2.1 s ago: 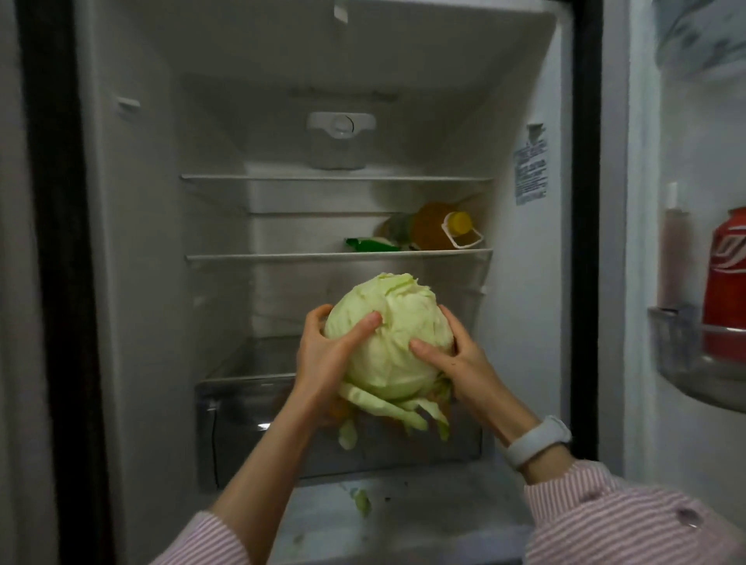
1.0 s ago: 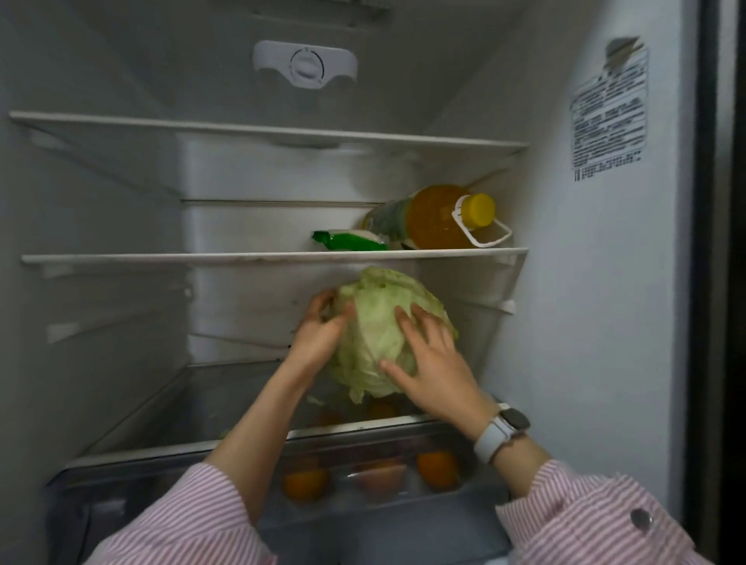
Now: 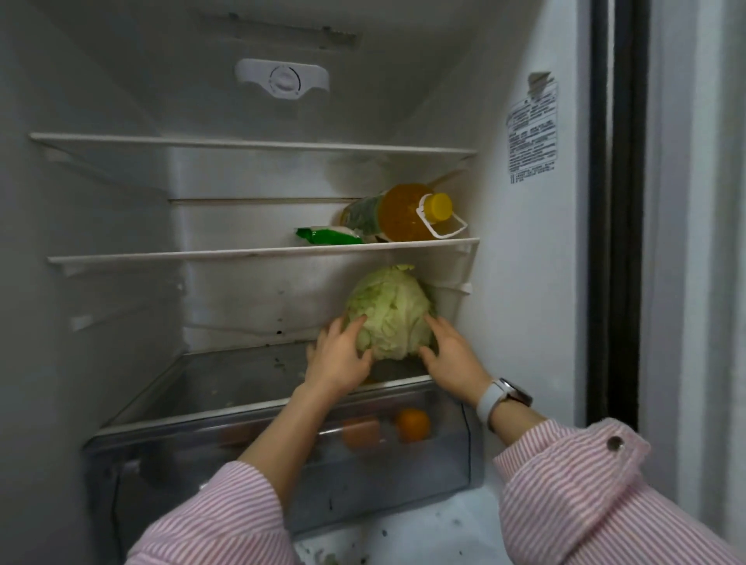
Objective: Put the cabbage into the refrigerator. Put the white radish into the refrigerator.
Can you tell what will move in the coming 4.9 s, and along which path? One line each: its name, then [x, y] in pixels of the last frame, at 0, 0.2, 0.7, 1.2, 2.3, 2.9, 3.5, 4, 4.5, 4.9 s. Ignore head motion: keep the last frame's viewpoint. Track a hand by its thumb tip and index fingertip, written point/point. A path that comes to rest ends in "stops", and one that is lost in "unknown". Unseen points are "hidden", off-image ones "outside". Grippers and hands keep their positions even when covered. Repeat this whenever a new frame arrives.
left hand: [372, 347]/[362, 310] [354, 397]/[339, 355] unknown
right hand: [420, 347]/[425, 314] [416, 394]/[416, 360] unknown

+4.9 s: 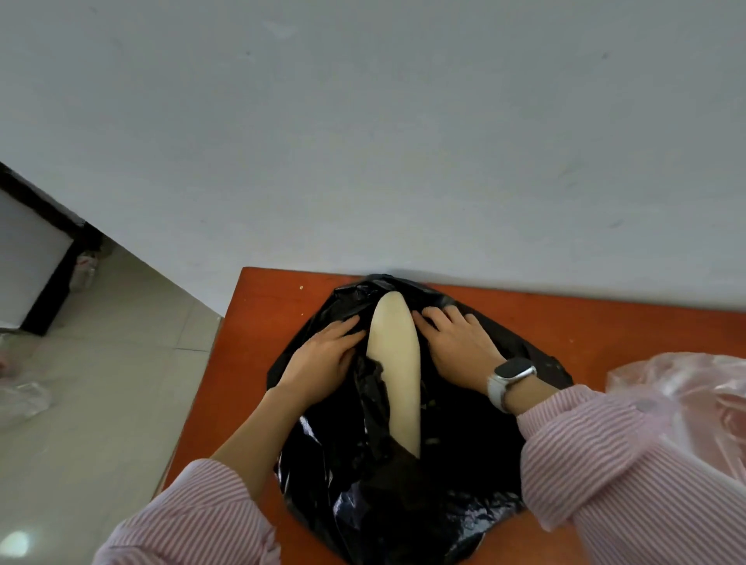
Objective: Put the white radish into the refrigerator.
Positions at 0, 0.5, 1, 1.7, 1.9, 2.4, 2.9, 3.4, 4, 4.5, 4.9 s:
white radish: [399, 373] [399, 373] [397, 384] [426, 403] [470, 455] outside hidden hidden hidden hidden hidden
black plastic bag: [408, 419] [412, 447] [405, 454] [392, 472] outside hidden hidden hidden hidden hidden hidden
left hand: [354, 345]/[369, 318] [366, 550]/[348, 542] [352, 544]/[332, 473] [355, 536]/[334, 463] [373, 537]/[352, 479] unknown
right hand: [433, 346]/[417, 313] outside/[419, 539] [402, 505]/[430, 448] [417, 558]/[475, 463] outside unknown

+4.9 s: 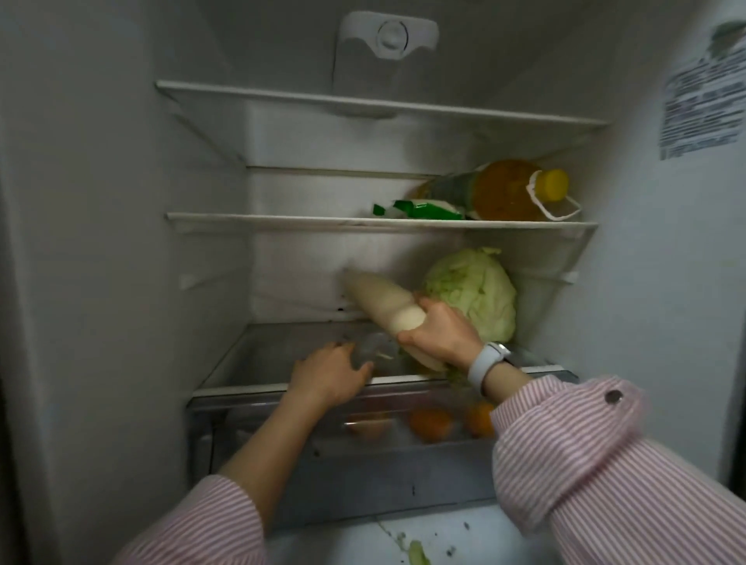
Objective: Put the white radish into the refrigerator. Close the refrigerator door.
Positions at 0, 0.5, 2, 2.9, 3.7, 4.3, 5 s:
white radish: [396, 315] [385, 326] [397, 333] [397, 333] [397, 333] [397, 333] hidden
left hand: [372, 359]/[357, 338] [369, 363]/[357, 362] unknown

